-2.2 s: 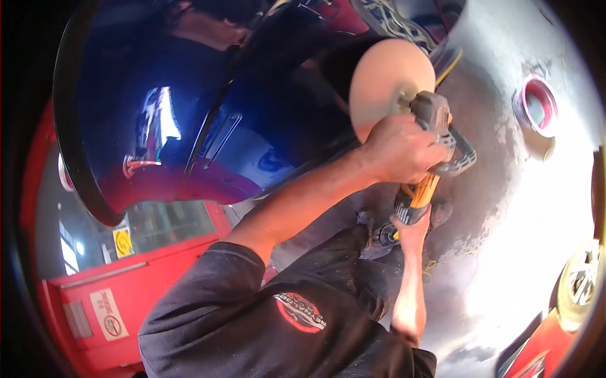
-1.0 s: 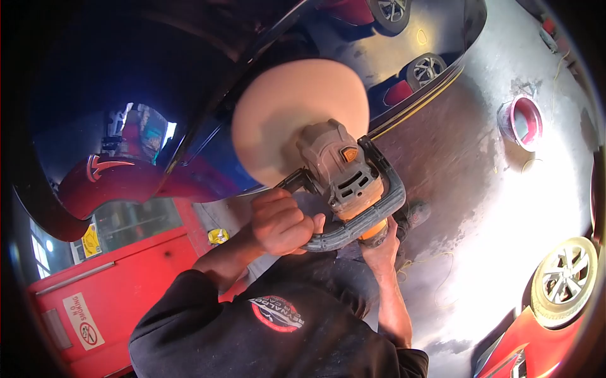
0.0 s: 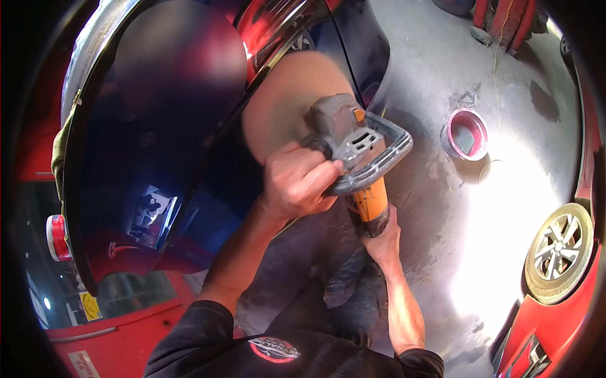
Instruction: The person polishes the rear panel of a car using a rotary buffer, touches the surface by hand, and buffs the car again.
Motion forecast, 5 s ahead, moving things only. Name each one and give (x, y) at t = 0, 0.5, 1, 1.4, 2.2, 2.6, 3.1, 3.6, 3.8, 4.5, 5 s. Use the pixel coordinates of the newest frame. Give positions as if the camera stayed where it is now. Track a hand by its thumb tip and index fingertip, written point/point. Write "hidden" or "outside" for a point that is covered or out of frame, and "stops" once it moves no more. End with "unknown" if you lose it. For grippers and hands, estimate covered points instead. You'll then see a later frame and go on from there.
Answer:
orange rotary buffer with wool pad: (346, 146) (349, 165) (382, 100) (340, 155) (359, 175) (268, 254) (229, 284) (245, 270) (242, 277) (251, 265) (284, 239)
left hand: (339, 169)/(325, 175) (346, 202)/(347, 192) (381, 119)/(379, 105) (336, 191)/(320, 201) (378, 177)/(368, 164) (259, 279)/(249, 277) (218, 307)/(211, 305) (235, 291)/(223, 284) (228, 298)/(221, 297) (236, 291)/(226, 294) (274, 263)/(261, 264)
right hand: (358, 227)/(381, 199) (354, 253)/(374, 225) (391, 200)/(412, 170) (369, 234)/(388, 202) (354, 252)/(369, 228) (286, 308)/(301, 292) (256, 323)/(267, 309) (270, 311)/(282, 298) (271, 320)/(282, 305) (280, 314)/(294, 296) (299, 298)/(317, 278)

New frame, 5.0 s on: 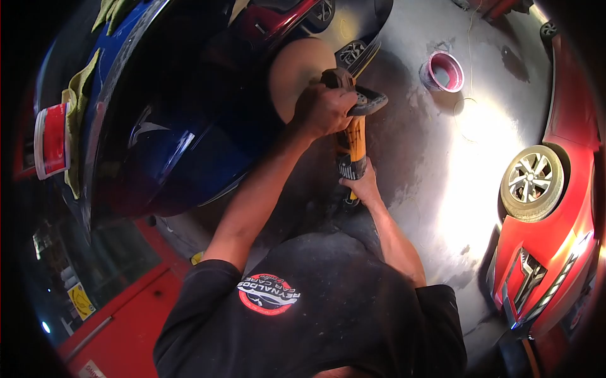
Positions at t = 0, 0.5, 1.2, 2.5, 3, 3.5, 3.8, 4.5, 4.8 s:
orange rotary buffer with wool pad: (343, 104) (310, 149) (374, 93) (377, 99) (387, 77) (329, 130) (284, 168) (269, 165) (297, 138)
left hand: (355, 108)/(346, 106) (315, 162)/(310, 160) (383, 91)/(378, 87) (391, 97)/(387, 95) (403, 74)/(395, 67) (330, 141)/(324, 138) (276, 191)/(272, 187) (260, 197)/(254, 191) (292, 161)/(285, 153)
right hand: (341, 180)/(355, 158) (327, 216)/(339, 191) (370, 168)/(382, 148) (386, 175)/(393, 155) (389, 150)/(397, 133) (345, 202)/(358, 179) (307, 226)/(322, 204) (285, 227)/(300, 207) (303, 207)/(320, 187)

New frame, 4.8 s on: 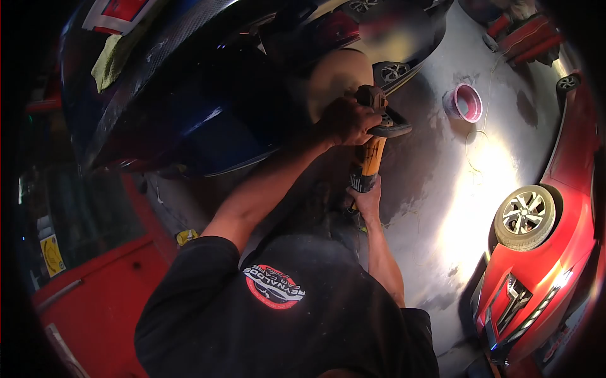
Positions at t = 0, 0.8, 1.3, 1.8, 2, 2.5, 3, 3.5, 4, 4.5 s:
orange rotary buffer with wool pad: (369, 118) (239, 211) (199, 226) (174, 235) (167, 238) (168, 236) (171, 236) (168, 234) (161, 235) (177, 252)
left hand: (370, 135)/(369, 125) (249, 213)/(245, 212) unknown
right hand: (349, 189)/(368, 173) (303, 215)/(291, 175) unknown

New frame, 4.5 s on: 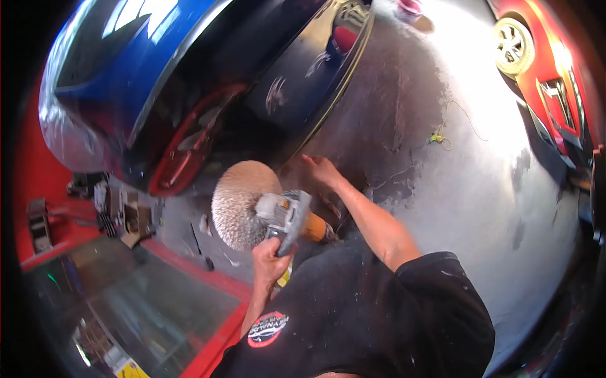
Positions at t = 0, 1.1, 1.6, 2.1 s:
orange rotary buffer with wool pad: (279, 215) (297, 188) (270, 194) (285, 184)
left hand: (294, 247)/(283, 251) (291, 199)/(284, 200) (271, 203)/(261, 205) (292, 184)/(284, 184)
right hand: (303, 156)/(306, 163) (301, 251)/(322, 219) (277, 248)/(291, 224) (284, 242)/(300, 220)

